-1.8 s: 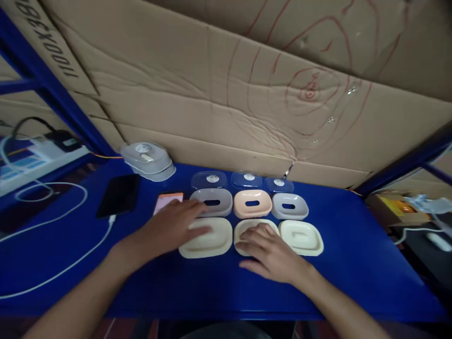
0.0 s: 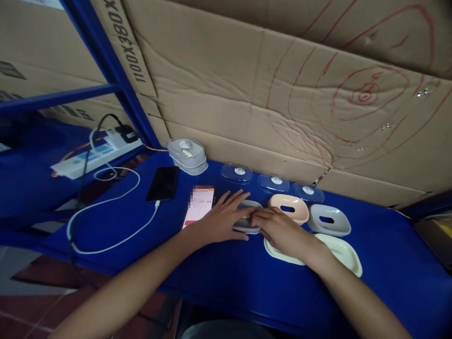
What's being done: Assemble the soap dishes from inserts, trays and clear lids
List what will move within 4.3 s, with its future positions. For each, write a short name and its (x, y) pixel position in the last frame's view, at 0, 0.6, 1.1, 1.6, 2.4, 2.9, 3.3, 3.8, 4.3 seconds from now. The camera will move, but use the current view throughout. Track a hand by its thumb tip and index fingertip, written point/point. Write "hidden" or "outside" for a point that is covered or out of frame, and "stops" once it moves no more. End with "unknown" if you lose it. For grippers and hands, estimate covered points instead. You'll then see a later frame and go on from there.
gray slotted insert: (246, 217) (247, 222) (248, 224) (246, 226) (246, 214) (244, 214) (243, 214) (246, 214) (248, 221)
clear lid with sticker: (237, 173) (235, 173) (248, 191) (254, 192) (247, 208) (243, 210) (242, 210) (245, 211) (249, 217)
left hand: (247, 242)/(256, 211) (238, 244)/(254, 210) (240, 247)/(252, 220) (238, 247)/(253, 210) (239, 227)/(243, 188) (237, 226)/(245, 198) (236, 228)/(247, 200) (235, 227)/(248, 195) (243, 236)/(256, 200)
right hand: (262, 229)/(253, 232) (235, 185)/(233, 166) (254, 204)/(248, 187) (257, 207)/(255, 191) (255, 222)/(247, 211) (255, 223)/(243, 217) (255, 222)/(237, 220) (250, 232)/(229, 220) (262, 238)/(251, 217)

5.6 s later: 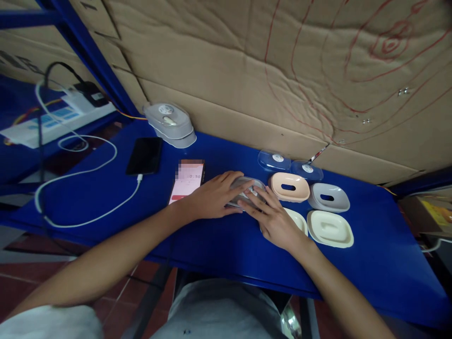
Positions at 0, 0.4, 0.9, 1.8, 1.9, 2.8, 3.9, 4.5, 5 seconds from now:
cream soap tray: (292, 224) (292, 224) (292, 224) (292, 224) (292, 224) (286, 227) (256, 200) (256, 208) (256, 205)
gray slotted insert: (246, 195) (243, 195) (243, 198) (245, 194) (244, 192) (231, 148) stops
peach slotted insert: (289, 187) (289, 187) (289, 187) (289, 187) (289, 187) (287, 186) (258, 198) (258, 207) (257, 203)
clear lid with sticker: (246, 191) (244, 192) (244, 194) (246, 190) (245, 188) (233, 144) stops
clear lid with sticker: (275, 161) (275, 161) (275, 161) (275, 161) (275, 161) (275, 161) (275, 161) (270, 176) (258, 200)
left hand: (243, 211)/(253, 184) (241, 212)/(254, 182) (241, 215)/(251, 183) (245, 211)/(256, 181) (244, 209)/(255, 181) (267, 261)/(284, 232) (250, 215)/(260, 191) (244, 224)/(260, 186) (251, 223)/(259, 176)
right hand: (263, 218)/(238, 201) (262, 215)/(238, 198) (259, 212)/(239, 200) (262, 210)/(241, 196) (259, 209)/(246, 192) (292, 192)/(290, 182) (272, 206)/(261, 200) (273, 192)/(275, 169) (268, 224)/(263, 196)

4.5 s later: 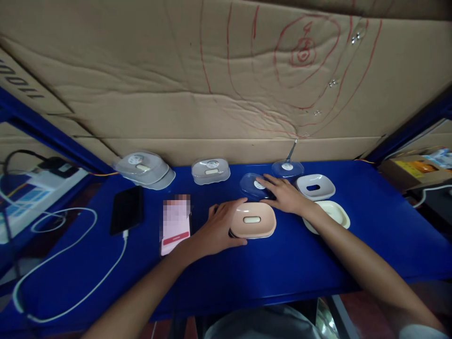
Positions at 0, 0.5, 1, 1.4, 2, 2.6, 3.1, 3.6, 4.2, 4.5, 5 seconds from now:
cream soap tray: (252, 221) (250, 218) (252, 220) (251, 213) (251, 174) stops
cream soap tray: (328, 217) (328, 217) (328, 217) (328, 217) (318, 220) (259, 228) (264, 231) (268, 231) (266, 228) (267, 230) (265, 227)
peach slotted insert: (253, 219) (251, 216) (253, 219) (251, 212) (251, 172) stops
gray slotted insert: (315, 186) (315, 186) (315, 186) (315, 186) (315, 186) (314, 186) (286, 199) (263, 220) (263, 223) (264, 224) (261, 221)
clear lid with sticker: (256, 185) (251, 212) (252, 215) (252, 208) (251, 169) stops
clear lid with sticker: (287, 169) (287, 169) (287, 169) (287, 169) (287, 169) (287, 169) (287, 169) (287, 169) (288, 172) (289, 184) (269, 209)
left hand: (244, 242)/(247, 200) (249, 239)/(242, 192) (251, 242)/(251, 202) (248, 232)/(248, 196) (246, 229)/(256, 213) (250, 243)/(260, 229) (245, 242)/(256, 206) (250, 241)/(256, 214) (248, 241)/(253, 223) (252, 246)/(255, 226) (252, 243)/(247, 203)
right hand: (263, 200)/(257, 178) (266, 234)/(251, 210) (264, 233)/(250, 211) (262, 230)/(250, 207) (294, 206)/(285, 187) (304, 200)/(299, 188) (285, 214)/(270, 200) (269, 239)/(251, 240) (289, 192)/(284, 177) (290, 197)/(285, 178) (281, 229)/(269, 206)

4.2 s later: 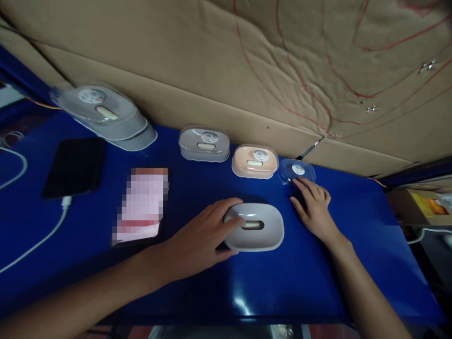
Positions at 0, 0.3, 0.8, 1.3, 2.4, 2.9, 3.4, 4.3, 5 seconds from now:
cream soap tray: (253, 227) (254, 229) (251, 227) (251, 228) (253, 233) (254, 229) (255, 231) (259, 225) (238, 207)
gray slotted insert: (254, 226) (254, 229) (251, 225) (251, 228) (253, 232) (254, 228) (254, 232) (260, 226) (238, 207)
clear lid with sticker: (297, 172) (294, 188) (269, 217) (270, 218) (255, 230) (258, 222) (297, 184) (300, 184) (301, 183)
left hand: (231, 246)/(243, 228) (234, 253)/(246, 232) (236, 251)/(242, 203) (237, 252)/(250, 202) (238, 257)/(253, 207) (241, 257)/(250, 200) (234, 250)/(254, 210) (248, 239)/(246, 222) (222, 185)/(236, 190)
right hand: (293, 198)/(293, 179) (292, 204)/(294, 181) (277, 246)/(272, 218) (283, 246)/(280, 220) (264, 261)/(257, 234) (277, 251)/(272, 220) (293, 202)/(295, 181) (278, 229)/(278, 205) (298, 197)/(309, 178)

